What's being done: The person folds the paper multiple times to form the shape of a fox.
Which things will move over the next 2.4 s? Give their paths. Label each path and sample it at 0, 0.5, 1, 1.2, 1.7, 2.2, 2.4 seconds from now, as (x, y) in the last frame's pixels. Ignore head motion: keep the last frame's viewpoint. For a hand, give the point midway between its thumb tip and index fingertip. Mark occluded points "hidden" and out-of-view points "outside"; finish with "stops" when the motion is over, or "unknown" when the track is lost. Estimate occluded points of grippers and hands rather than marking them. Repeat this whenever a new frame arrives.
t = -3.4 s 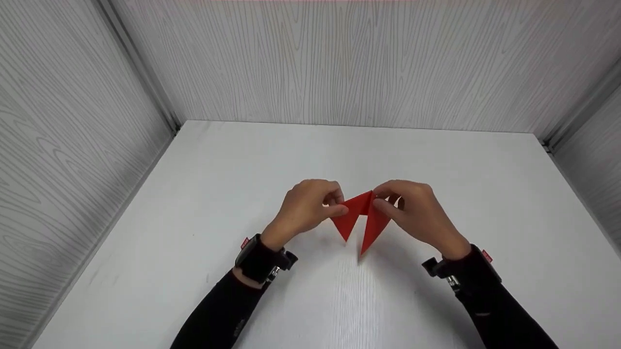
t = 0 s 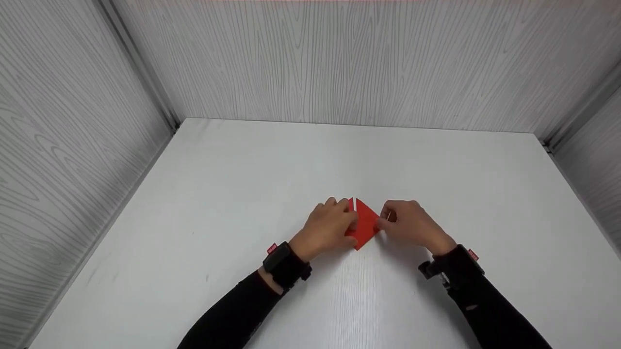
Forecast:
right hand: (377, 219) (367, 234) (362, 237) (362, 237) (363, 236) (374, 228) (376, 227)

